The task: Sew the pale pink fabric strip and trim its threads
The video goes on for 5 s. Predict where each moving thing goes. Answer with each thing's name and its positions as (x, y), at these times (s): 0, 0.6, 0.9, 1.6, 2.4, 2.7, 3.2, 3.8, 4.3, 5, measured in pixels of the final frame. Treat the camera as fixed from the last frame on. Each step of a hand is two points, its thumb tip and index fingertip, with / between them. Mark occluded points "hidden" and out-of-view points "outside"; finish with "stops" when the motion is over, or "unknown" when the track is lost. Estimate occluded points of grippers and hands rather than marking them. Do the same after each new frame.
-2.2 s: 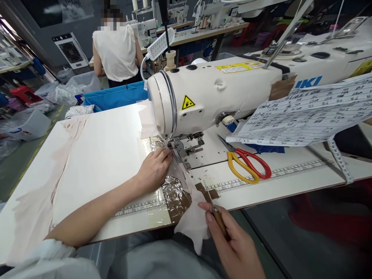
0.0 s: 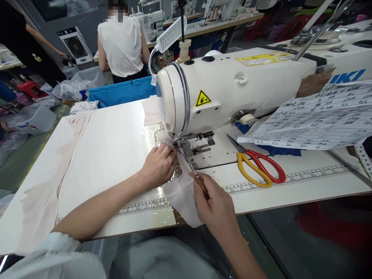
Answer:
pale pink fabric strip: (184, 192) (166, 191) (180, 188) (174, 177) (172, 177) (173, 176) (172, 175) (172, 175) (171, 175) (186, 201)
wooden-handled awl: (197, 178) (171, 208) (208, 195) (191, 167) (189, 167) (189, 166) (189, 166) (186, 164) (185, 163) (207, 214)
left hand: (172, 161)/(176, 153) (173, 150)/(173, 153) (172, 148)/(172, 152) (173, 147)/(174, 151) (173, 148)/(174, 151) (174, 148)/(174, 151) (174, 147)/(173, 151) (171, 148)/(173, 148) (171, 148)/(171, 150) (173, 158)/(179, 156)
right hand: (197, 183)/(190, 175) (183, 212)/(168, 203) (210, 200)/(198, 199) (193, 169)/(186, 161) (191, 168)/(185, 161) (190, 167)/(185, 161) (191, 168)/(186, 161) (189, 167)/(185, 160) (189, 167)/(185, 160) (214, 218)/(205, 210)

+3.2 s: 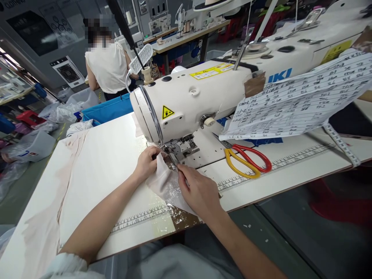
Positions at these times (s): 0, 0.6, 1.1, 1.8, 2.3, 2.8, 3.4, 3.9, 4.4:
pale pink fabric strip: (166, 181) (166, 181) (166, 182) (181, 205) (184, 207) (186, 204) (185, 202) (181, 193) (173, 186)
wooden-handled awl: (180, 170) (177, 169) (177, 167) (201, 215) (206, 216) (202, 206) (194, 197) (187, 190) (179, 179)
left hand: (165, 154)/(165, 158) (162, 155)/(164, 155) (163, 155)/(162, 157) (165, 165)/(171, 162) (164, 170)/(174, 162) (170, 173)/(173, 160) (174, 179)/(174, 164) (174, 180)/(174, 164) (167, 170)/(169, 158)
right hand: (182, 172)/(177, 166) (179, 171)/(176, 164) (180, 171)/(177, 165) (207, 218)/(199, 211) (214, 222)/(200, 210) (209, 211)/(197, 201) (201, 201)/(191, 192) (195, 193)/(185, 187) (185, 183)/(179, 178)

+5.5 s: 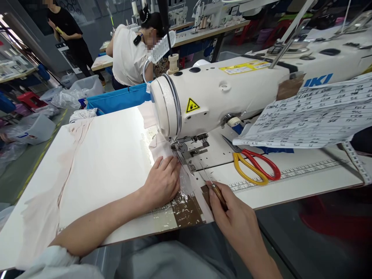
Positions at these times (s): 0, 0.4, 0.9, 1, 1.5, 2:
pale pink fabric strip: (186, 180) (184, 176) (162, 152) (161, 149) (156, 139) (156, 139)
wooden-handled awl: (215, 189) (215, 189) (213, 189) (213, 189) (199, 191) (180, 170)
left hand: (180, 178)/(181, 163) (182, 179)/(182, 164) (182, 180)/(182, 164) (182, 180)/(181, 164) (177, 170)/(177, 159) (174, 168)/(176, 158)
right hand: (213, 192)/(207, 184) (212, 191)/(206, 184) (210, 192)/(205, 185) (210, 192)/(207, 180) (194, 190)/(187, 182) (179, 178)/(176, 173)

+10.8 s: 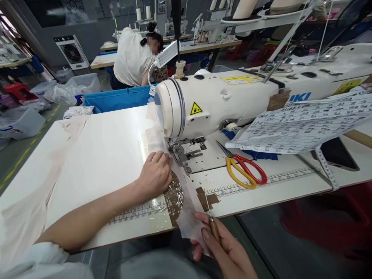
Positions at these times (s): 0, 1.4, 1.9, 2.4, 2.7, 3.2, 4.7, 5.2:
pale pink fabric strip: (189, 201) (194, 203) (198, 210) (180, 204) (186, 187) (181, 187) (209, 219) (205, 216)
wooden-handled awl: (212, 222) hidden hidden hidden (197, 182) (184, 169) hidden hidden
left hand: (172, 169)/(173, 159) (175, 176)/(177, 163) (173, 168)/(174, 159) (168, 154)/(169, 156) (171, 153)/(170, 156) (171, 154)/(170, 155) (171, 166)/(175, 161) (170, 169)/(176, 162)

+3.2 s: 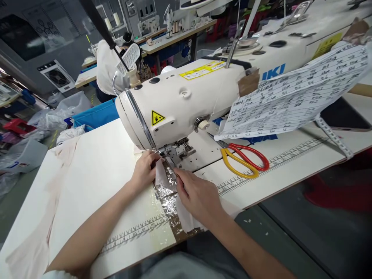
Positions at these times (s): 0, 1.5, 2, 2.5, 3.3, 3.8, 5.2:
pale pink fabric strip: (177, 194) (212, 225) (207, 222) (194, 231) (185, 217) (180, 212) (161, 208)
wooden-handled awl: (176, 174) hidden hidden hidden (200, 200) (191, 193) (163, 220)
left hand: (161, 160)/(161, 161) (163, 173)/(168, 167) (162, 177)/(168, 167) (160, 176)/(167, 166) (159, 172)/(168, 167) (161, 173)/(167, 169) (162, 171)/(164, 163)

